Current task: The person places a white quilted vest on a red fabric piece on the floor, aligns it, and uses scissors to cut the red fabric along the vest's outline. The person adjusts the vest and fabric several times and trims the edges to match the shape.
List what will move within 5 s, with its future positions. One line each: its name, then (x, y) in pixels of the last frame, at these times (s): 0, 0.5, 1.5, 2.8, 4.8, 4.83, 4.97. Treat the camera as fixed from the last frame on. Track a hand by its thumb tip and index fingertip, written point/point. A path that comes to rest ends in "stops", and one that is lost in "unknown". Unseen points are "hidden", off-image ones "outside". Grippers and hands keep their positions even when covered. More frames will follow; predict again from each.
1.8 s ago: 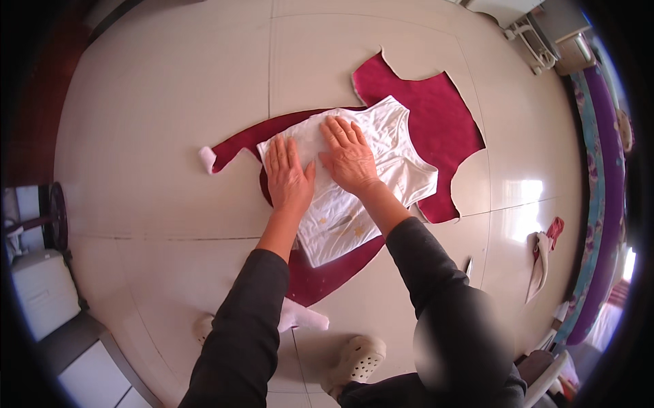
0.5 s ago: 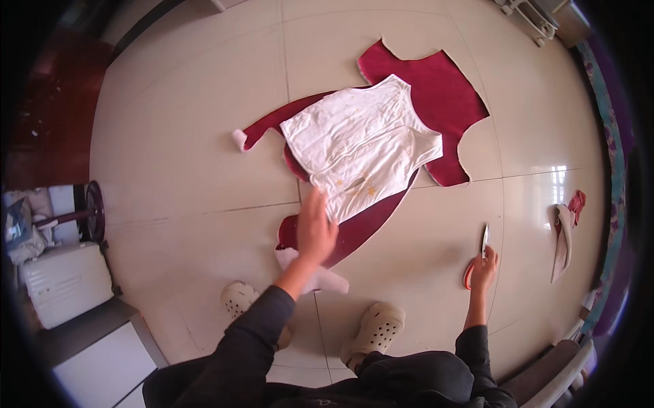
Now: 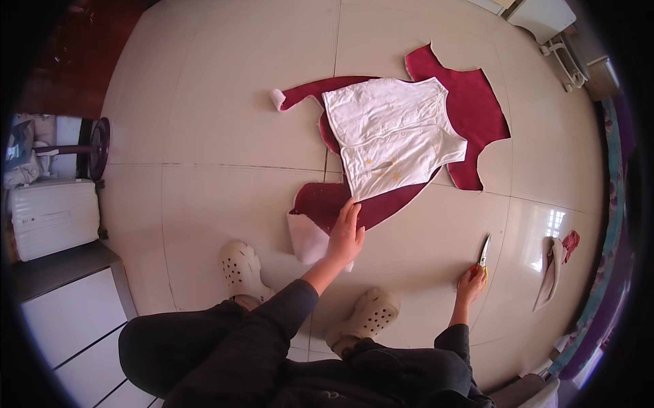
scissors with orange and yellow handles: (481, 263) (481, 263) (481, 263) (482, 261) (388, 277) stops
red fleece-backed fabric piece: (373, 209) (373, 209) (373, 209) (373, 209) (329, 202) stops
left hand: (361, 228)/(358, 204) (352, 177)/(341, 170) (348, 153)/(350, 147) (370, 223)/(379, 221) (344, 244)/(345, 238) stops
right hand: (469, 272)/(479, 265) (470, 270)/(478, 266) (472, 272)/(478, 266) (471, 269)/(475, 265) (386, 299)/(382, 283) (385, 297)/(381, 284) (384, 291)/(380, 287)

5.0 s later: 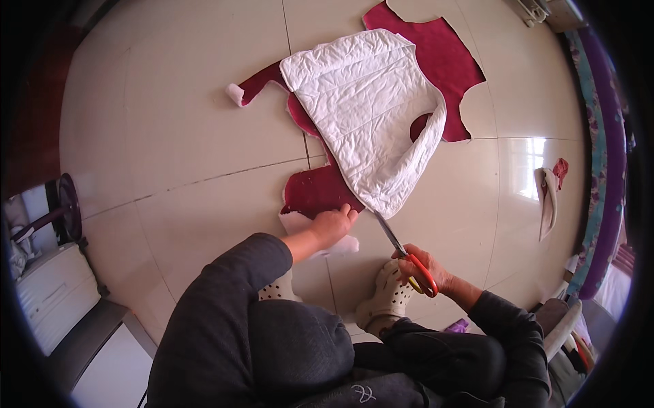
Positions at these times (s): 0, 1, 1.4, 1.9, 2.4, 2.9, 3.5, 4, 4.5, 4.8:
scissors with orange and yellow handles: (403, 253) (382, 242) (373, 234) (373, 233) (375, 235) (369, 227) (370, 227) (366, 220) stops
red fleece-backed fabric piece: (322, 191) (329, 188) (338, 186) (337, 185) (336, 186) (334, 187) (330, 187) (328, 187) stops
right hand: (402, 264)/(396, 259) (375, 244)/(378, 254) (364, 233)/(368, 248) (364, 231)/(370, 246) (366, 234)/(374, 247) (359, 227)/(365, 234) (360, 228)/(367, 237) (355, 227)/(351, 222) (352, 216)/(362, 228) (352, 214)/(361, 225)

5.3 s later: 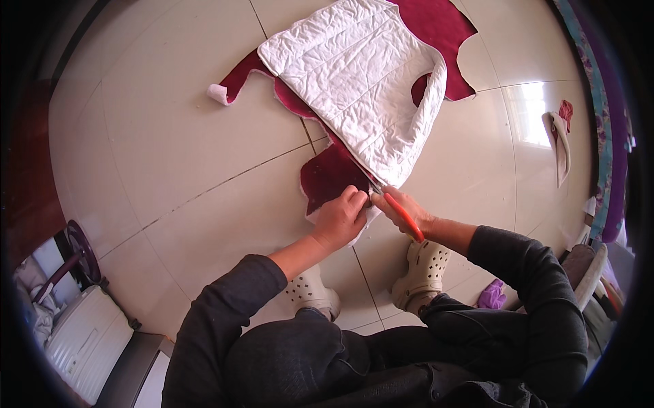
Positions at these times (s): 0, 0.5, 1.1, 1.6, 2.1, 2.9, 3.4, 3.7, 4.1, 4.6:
scissors with orange and yellow handles: (383, 193) (388, 198) (389, 194) (388, 193) (385, 192) (381, 185) (377, 179) (377, 177) (370, 169) (363, 159)
left hand: (363, 210)/(363, 203) (363, 211)/(362, 203) (362, 210)/(361, 204) (362, 210)/(362, 203) (364, 211)/(362, 204) (363, 213)/(362, 207) (363, 217)/(362, 213) (361, 218)/(360, 215) (362, 221)/(363, 217) (363, 226)/(362, 220)
right hand: (374, 204)/(376, 201) (378, 196)/(380, 208) (378, 198)/(391, 207) (376, 200)/(383, 205) (372, 196)/(385, 206) (367, 188)/(382, 197) (364, 178)/(378, 192) (363, 178)/(378, 190) (356, 169)/(373, 183) (351, 158)/(368, 174)

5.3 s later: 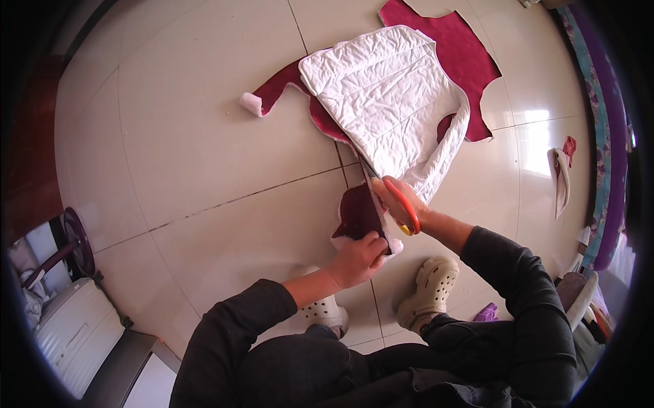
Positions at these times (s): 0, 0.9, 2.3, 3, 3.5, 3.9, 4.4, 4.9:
scissors with orange and yellow handles: (382, 183) (378, 179) (374, 173) (375, 175) (371, 169) (371, 167) (368, 161) (361, 154)
red fleece-backed fabric piece: (360, 199) (334, 132) (329, 126) stops
left hand: (380, 254)/(380, 250) (357, 166)/(356, 170) (352, 153)/(352, 153) (341, 137)/(341, 145) (343, 140)/(342, 146) (344, 141)/(344, 148) stops
right hand: (373, 181)/(384, 197) (369, 176)/(377, 194) (365, 171)/(371, 188) (367, 174)/(376, 192) (363, 169)/(372, 186) (360, 166)/(371, 180) (357, 161)/(368, 175) (351, 152)/(359, 170)

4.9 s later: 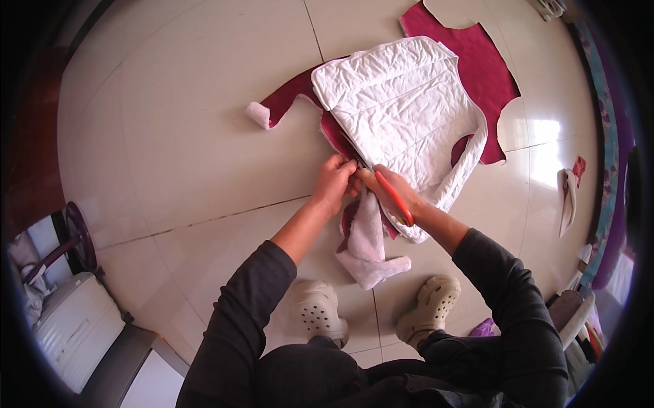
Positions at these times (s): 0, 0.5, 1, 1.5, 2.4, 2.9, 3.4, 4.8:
scissors with orange and yellow handles: (374, 173) (375, 167) (370, 159) (363, 150) (356, 138) (362, 137) (356, 150) (347, 129)
red fleece-backed fabric piece: (338, 139) (340, 140) (341, 138) (339, 135) (336, 131) (326, 101) (320, 100) (316, 95)
left hand: (355, 162)/(357, 166) (360, 163)/(358, 170) (358, 169)/(359, 171) (356, 172)/(358, 172) (359, 183)/(360, 182) (316, 128)/(320, 130) (318, 101)/(317, 107) (320, 107)/(318, 113)
right hand: (364, 172)/(370, 188) (363, 165)/(370, 178) (357, 156)/(368, 173) (350, 148)/(362, 166) (342, 134)/(356, 154) (352, 131)/(361, 158) (350, 147)/(351, 170) (340, 122)/(341, 146)

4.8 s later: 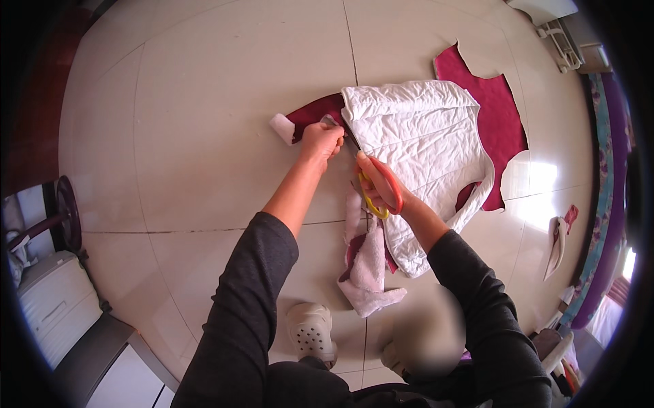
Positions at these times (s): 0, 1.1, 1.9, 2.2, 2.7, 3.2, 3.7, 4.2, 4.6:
white quilted vest: (421, 162) (421, 162) (421, 162) (421, 162) (421, 162) (421, 162) (419, 174) (434, 173) (433, 177)
scissors with orange and yellow handles: (366, 160) (360, 147) (353, 131) (348, 124) (363, 151) (489, 259) (488, 257) (495, 254) (503, 250)
red fleece-backed fabric piece: (340, 120) (337, 113) (339, 102) (339, 101) (339, 103) (339, 103) (374, 221) (382, 212) (459, 257)
large red and pink fabric scrap: (366, 273) (366, 273) (366, 273) (366, 273) (366, 273) (359, 294) (240, 177) stops
small red and pink fabric scrap: hidden hidden hidden (303, 121) (283, 121) (253, 120) stops
left hand: (341, 132)/(338, 138) (339, 136)/(339, 139) (343, 133)/(341, 140) (341, 138)/(340, 145) (257, 117)/(259, 125) (337, 261)/(341, 255) (372, 258)/(384, 250) (434, 261)/(440, 256) (458, 232)/(465, 225)
right hand: (361, 153)/(356, 176) (347, 143)/(356, 160) (341, 126)/(347, 146) (336, 118)/(347, 139) (352, 151)/(365, 162) (478, 262)/(488, 256) (480, 265)/(491, 256) (491, 261)/(502, 253) (486, 241)/(488, 242)

